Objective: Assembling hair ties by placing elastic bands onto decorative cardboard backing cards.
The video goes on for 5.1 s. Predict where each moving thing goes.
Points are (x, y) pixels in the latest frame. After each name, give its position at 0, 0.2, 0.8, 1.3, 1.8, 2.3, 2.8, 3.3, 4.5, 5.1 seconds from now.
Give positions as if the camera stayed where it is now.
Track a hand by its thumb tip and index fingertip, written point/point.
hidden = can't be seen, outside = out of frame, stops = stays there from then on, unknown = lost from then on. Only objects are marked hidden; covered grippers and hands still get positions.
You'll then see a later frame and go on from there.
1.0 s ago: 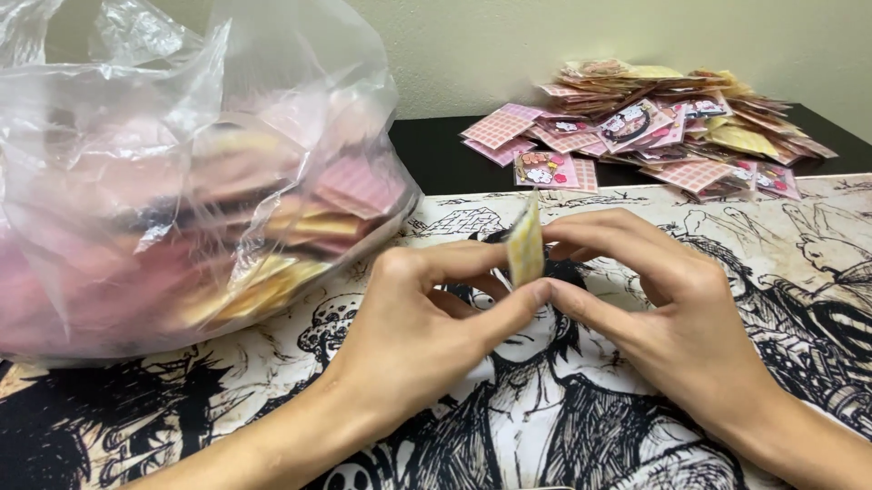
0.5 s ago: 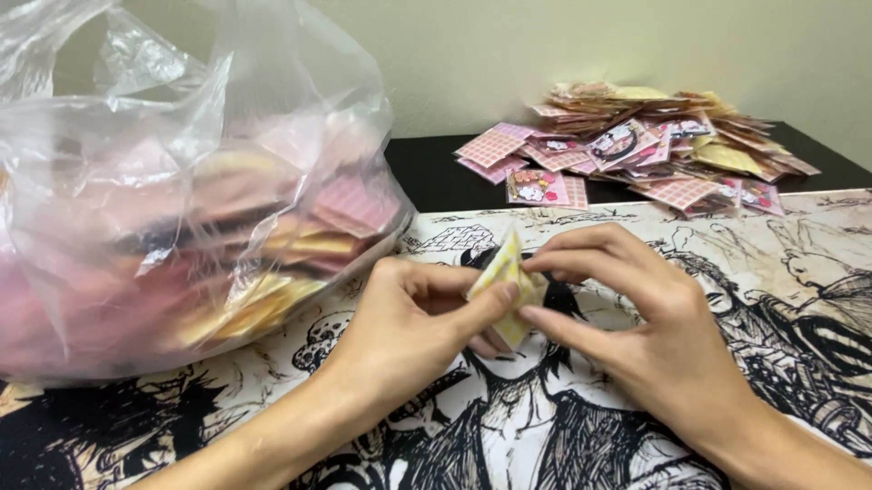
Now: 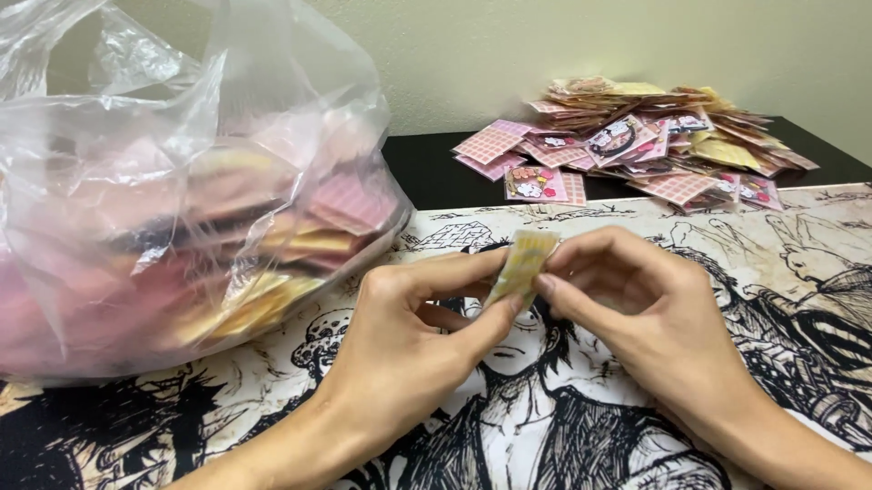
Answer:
yellow checkered card in clear sleeve: (522, 268) (529, 269) (540, 267) (534, 273) (522, 271) (516, 246) (510, 250) (505, 261) (482, 310) (484, 292)
black elastic hair tie: hidden hidden (542, 265) (547, 273) (552, 281) (567, 266) (583, 251) hidden (607, 309) (619, 278)
left hand: (517, 304)/(533, 249) (528, 306)/(541, 266) (522, 314)/(541, 273) (511, 292)/(526, 260) (499, 275)/(502, 245) (491, 265)/(503, 245) (482, 257)/(489, 243) (479, 261)/(460, 225) (531, 287)/(523, 292) (490, 257)/(491, 246)
right hand: (544, 297)/(546, 271) (539, 306)/(537, 263) (553, 293)/(544, 259) (559, 281)/(552, 249) (573, 264)/(574, 232) (578, 246)/(552, 228) (605, 235)/(597, 252) (574, 254)/(583, 256) (526, 305)/(531, 334) (537, 282)/(530, 288)

